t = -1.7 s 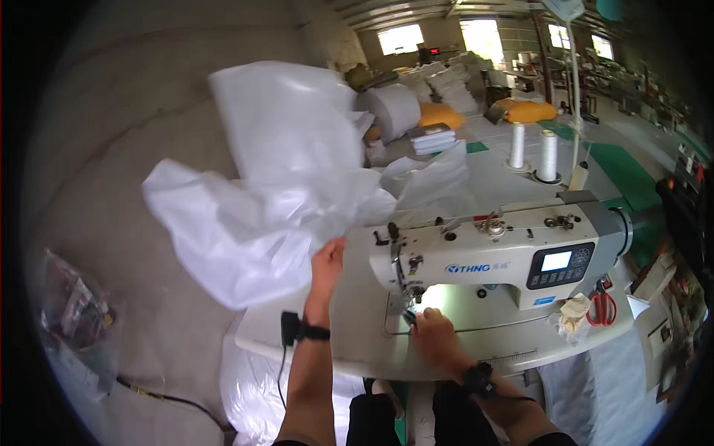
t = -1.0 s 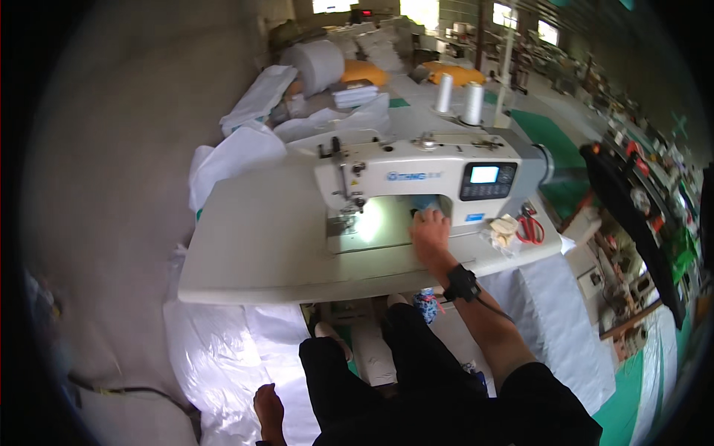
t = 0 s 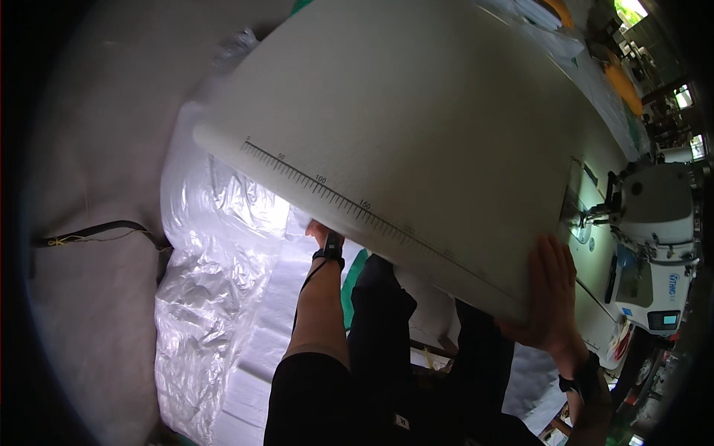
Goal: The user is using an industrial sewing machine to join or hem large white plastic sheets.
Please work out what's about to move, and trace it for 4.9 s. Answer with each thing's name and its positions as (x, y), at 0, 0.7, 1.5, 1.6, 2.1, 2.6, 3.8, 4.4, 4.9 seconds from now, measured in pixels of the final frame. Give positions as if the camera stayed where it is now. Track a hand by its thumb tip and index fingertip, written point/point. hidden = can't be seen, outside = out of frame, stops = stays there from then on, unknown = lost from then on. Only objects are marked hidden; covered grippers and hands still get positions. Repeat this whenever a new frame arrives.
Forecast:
white woven sheet: (288, 312) (277, 312) hidden hidden outside outside outside outside outside
left hand: (331, 218)/(317, 211) (255, 232)/(257, 229) outside outside (464, 441)/(471, 435) (524, 295)/(519, 285) (516, 331)/(511, 320) (490, 391)/(490, 381) (484, 419)/(492, 415)
right hand: (505, 320)/(535, 253) (504, 311)/(537, 248) (343, 384)/(201, 331) unknown

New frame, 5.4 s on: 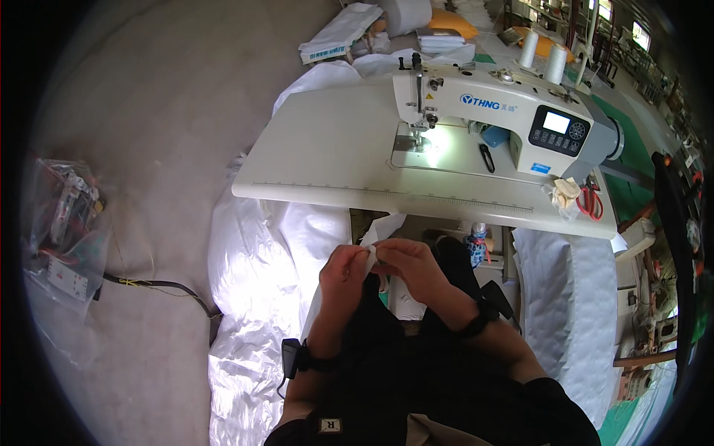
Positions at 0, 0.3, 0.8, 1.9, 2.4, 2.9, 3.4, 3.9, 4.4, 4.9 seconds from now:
white woven sheet: (321, 262) (313, 254) (300, 251) (306, 251) (312, 271) (334, 268) (334, 245) (339, 266) (350, 273) (385, 244)
left hand: (364, 259)/(362, 254) (361, 264)/(356, 257) (333, 255)/(340, 253) (344, 258)/(345, 252) (202, 257)/(196, 256) (166, 144)/(162, 147) (322, 103)/(315, 95) (324, 209)/(302, 196) (247, 199)/(247, 195) (362, 134)/(355, 116)
right hand: (382, 250)/(372, 248) (373, 245)/(365, 243) (350, 256)/(344, 251) (356, 252)/(346, 249) (405, 224)/(394, 215) (588, 236)/(584, 235) (376, 239)/(383, 217) (359, 225)/(363, 225) (436, 233)/(441, 237) (479, 220)/(477, 229)

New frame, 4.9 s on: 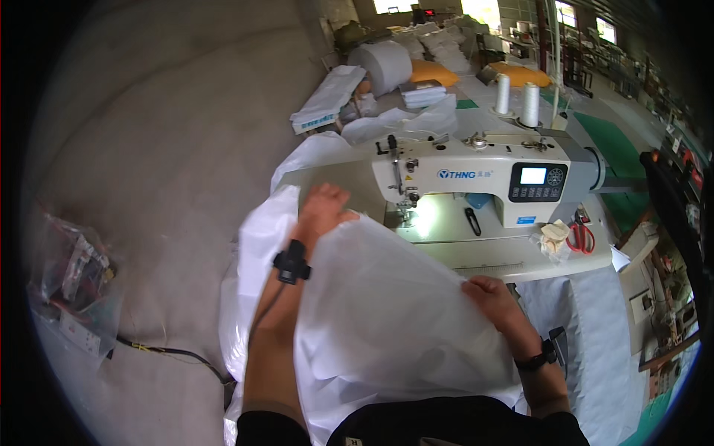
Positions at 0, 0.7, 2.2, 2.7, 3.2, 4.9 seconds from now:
white woven sheet: (385, 318) (423, 330) (424, 322) (413, 331) (404, 321) (424, 317)
left hand: (357, 217)/(348, 200) (342, 246)/(336, 241) (346, 244)/(339, 233) (345, 242)/(341, 228) (357, 246)/(347, 232) (293, 305)/(289, 303)
right hand: (470, 286)/(470, 294) (539, 306)/(546, 301) (493, 260)/(503, 260) (510, 296)/(509, 305) (409, 256)/(406, 251) (346, 236)/(344, 215)

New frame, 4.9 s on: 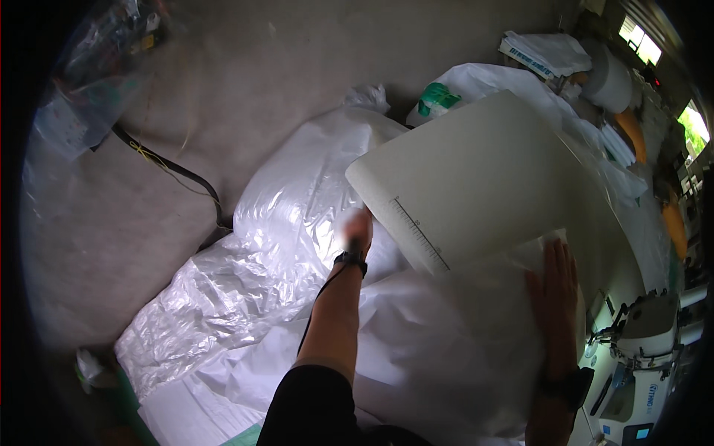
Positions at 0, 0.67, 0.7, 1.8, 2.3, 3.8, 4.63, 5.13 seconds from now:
white woven sheet: (457, 346) (451, 350) (441, 349) (428, 324) (428, 324) (428, 324) (400, 344) (403, 333)
translucent plastic liner: (301, 217) (303, 235) (286, 236) (183, 323) (479, 315) (520, 425) (468, 373) (486, 394)
left hand: (360, 224)/(356, 216) (353, 252)/(350, 249) (345, 253)/(342, 251) (308, 152)/(326, 168) (330, 431)/(331, 427) (497, 266)/(494, 233) (501, 313)/(523, 284) (563, 296)/(562, 272)
right hand: (528, 272)/(549, 244) (533, 273)/(553, 243) (530, 272)/(549, 243) (493, 294)/(483, 263) (647, 326)/(655, 275) outside outside (516, 393)/(552, 366)

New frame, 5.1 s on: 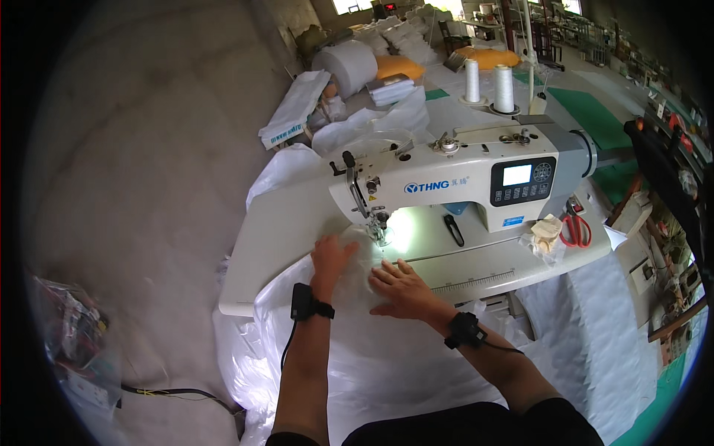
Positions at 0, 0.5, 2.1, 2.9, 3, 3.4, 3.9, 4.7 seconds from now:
white woven sheet: (379, 357) (387, 358) (393, 364) (379, 367) (379, 367) (376, 370) (385, 355) (375, 344)
translucent plastic liner: (357, 329) (361, 322) (374, 342) (368, 334) (367, 334) (366, 332) (370, 340) (358, 337)
left hand: (352, 244)/(338, 238) (343, 229)/(335, 228) (380, 244)/(379, 250) (371, 251)/(380, 241) (369, 250)/(378, 242) (365, 245)/(372, 242) (374, 283)/(379, 274) (338, 292)/(330, 277)
right hand: (375, 310)/(374, 276) (382, 304)/(380, 277) (394, 279)/(388, 253) (385, 275)/(388, 259) (384, 275)/(387, 258) (384, 271)/(386, 252) (398, 285)/(396, 286) (394, 316)/(394, 290)

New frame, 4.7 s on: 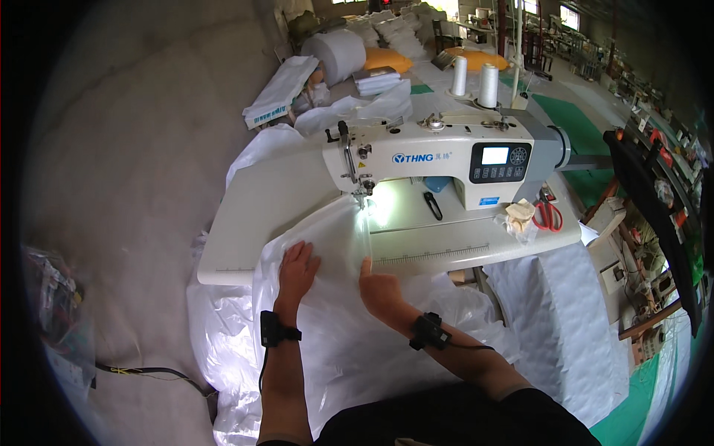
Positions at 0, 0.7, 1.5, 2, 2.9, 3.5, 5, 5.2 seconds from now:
white woven sheet: (346, 323) (345, 290) (358, 260) (360, 266) (348, 274) (243, 251) (277, 282) (279, 273)
translucent plastic liner: (335, 307) (336, 275) (348, 245) (350, 250) (337, 254) (240, 238) (264, 272) (267, 262)
left hand: (317, 260)/(310, 246) (319, 215)/(314, 202) (319, 253)/(320, 243) (332, 244)/(333, 232) (250, 227)/(251, 213) (149, 220)/(150, 208) (341, 310)/(334, 305) (348, 307)/(342, 308)
right hand: (371, 286)/(372, 261) (367, 235)/(369, 216) (417, 308)/(425, 305) (429, 343)/(433, 331) (443, 346)/(441, 321) (365, 376)/(344, 342) (357, 306)/(355, 311) (360, 302)/(358, 309)

